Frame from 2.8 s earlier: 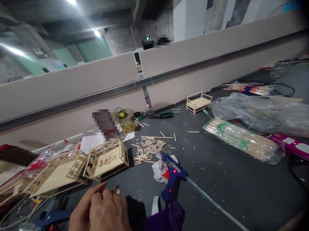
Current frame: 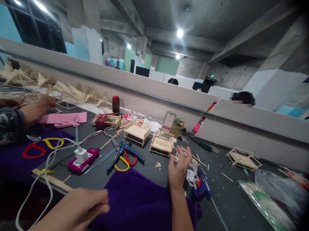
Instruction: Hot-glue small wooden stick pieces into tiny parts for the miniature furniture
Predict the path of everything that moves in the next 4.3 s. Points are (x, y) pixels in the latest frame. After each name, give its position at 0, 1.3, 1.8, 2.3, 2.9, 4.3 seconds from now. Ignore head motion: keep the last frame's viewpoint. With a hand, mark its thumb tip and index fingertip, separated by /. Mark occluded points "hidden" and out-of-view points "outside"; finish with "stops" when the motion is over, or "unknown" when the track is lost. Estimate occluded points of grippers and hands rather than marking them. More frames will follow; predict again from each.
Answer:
tiny wooden stick piece: hidden hidden hidden (160, 157) (163, 152) (157, 144)
right hand: (174, 155)/(177, 147) (163, 164)/(159, 164) (163, 164)/(160, 165) (164, 160)/(162, 160) (165, 153)/(163, 154) (168, 163)/(166, 163)

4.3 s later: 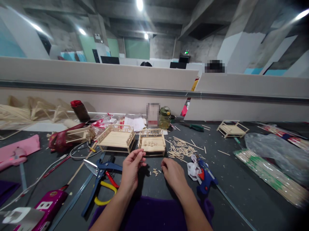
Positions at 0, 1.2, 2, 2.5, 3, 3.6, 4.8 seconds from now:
tiny wooden stick piece: (143, 151) hidden hidden (150, 151) hidden hidden hidden
left hand: (145, 153)/(144, 150) (139, 150)/(137, 152) (139, 149)/(138, 150) (150, 155)/(149, 150) (153, 157)/(151, 157) (162, 171)/(167, 169) (154, 164)/(158, 163)
right hand: (164, 167)/(161, 168) (163, 161)/(168, 145) (165, 159)/(168, 145) (166, 154)/(161, 154) (167, 155)/(162, 147) (180, 153)/(178, 145) (187, 190)/(186, 186)

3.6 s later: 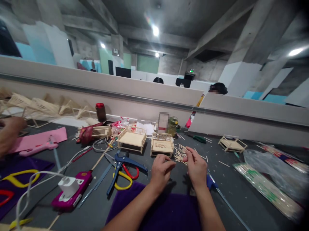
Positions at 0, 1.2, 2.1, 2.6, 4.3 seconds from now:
blue hot glue gun: (211, 182) (211, 182) (211, 182) (211, 182) (208, 175)
left hand: (173, 164)/(178, 164) (165, 161)/(168, 161) (166, 159)/(165, 161) (168, 158)/(166, 159) (171, 157)/(170, 158)
right hand: (188, 152)/(187, 147) (193, 183)/(192, 183) (212, 190)/(208, 188) (208, 189)/(201, 184) (205, 179)/(213, 182)

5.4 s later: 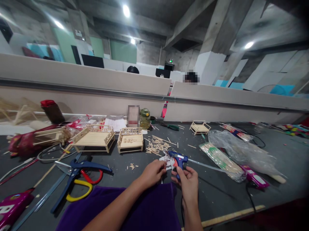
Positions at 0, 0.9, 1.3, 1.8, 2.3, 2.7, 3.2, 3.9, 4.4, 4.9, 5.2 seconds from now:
blue hot glue gun: (179, 160) (181, 155) (163, 152) (153, 157) (153, 159) (151, 159) (153, 158) (157, 156) (151, 164) (152, 163) (149, 163)
tiny wooden stick piece: hidden hidden (128, 153) (125, 150) (126, 151) (127, 151) (126, 151) (126, 153) (125, 155) (125, 158) (125, 160)
left hand: (165, 171)/(166, 172) (161, 170)/(163, 171) (131, 152)/(132, 151) (126, 149)/(127, 148) (127, 150)/(128, 149) (128, 151)/(128, 149) (127, 151)/(128, 150) (126, 153)/(127, 152) (126, 166)/(130, 165) (122, 162)/(127, 158) (124, 161)/(127, 159)
right hand: (178, 166)/(186, 167) (174, 162)/(178, 160) (153, 157)/(152, 156) (144, 160)/(142, 166) (144, 163)/(143, 168) (143, 164)/(142, 168) (145, 163)/(143, 168) (150, 160)/(149, 162) (143, 166)/(140, 171) (145, 164)/(143, 169) (143, 162)/(141, 171)

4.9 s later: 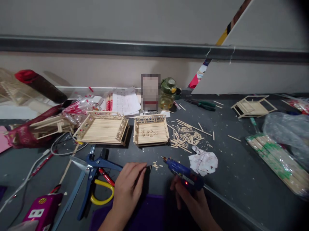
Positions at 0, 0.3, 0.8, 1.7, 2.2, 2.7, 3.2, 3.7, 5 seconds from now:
blue hot glue gun: (185, 175) (181, 175) (182, 176) (182, 172) stops
left hand: (144, 173)/(149, 166) (146, 168)/(149, 165) (147, 167)/(150, 165) (151, 170)/(152, 167) (152, 172)/(153, 171) (158, 173)/(156, 171) (157, 170)/(157, 172) (150, 165)/(152, 168) (158, 171)/(157, 172)
right hand: (177, 183)/(174, 184) (175, 183)/(172, 187) (178, 183)/(173, 191) (176, 177)/(175, 187) (177, 177)/(174, 184) (177, 177)/(175, 188) stops

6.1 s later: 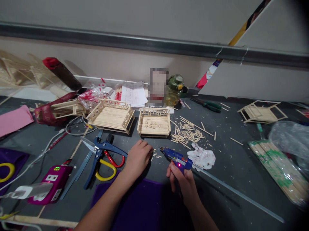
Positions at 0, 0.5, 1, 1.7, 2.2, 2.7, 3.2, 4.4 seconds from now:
blue hot glue gun: (179, 160) (178, 161) (179, 166) stops
left hand: (151, 149)/(152, 153) (153, 150)/(153, 153) (154, 149)/(154, 146) stops
right hand: (172, 164)/(170, 174) (172, 164)/(169, 171) (172, 172)/(168, 179) (171, 172)/(167, 177) (170, 171)/(169, 182) stops

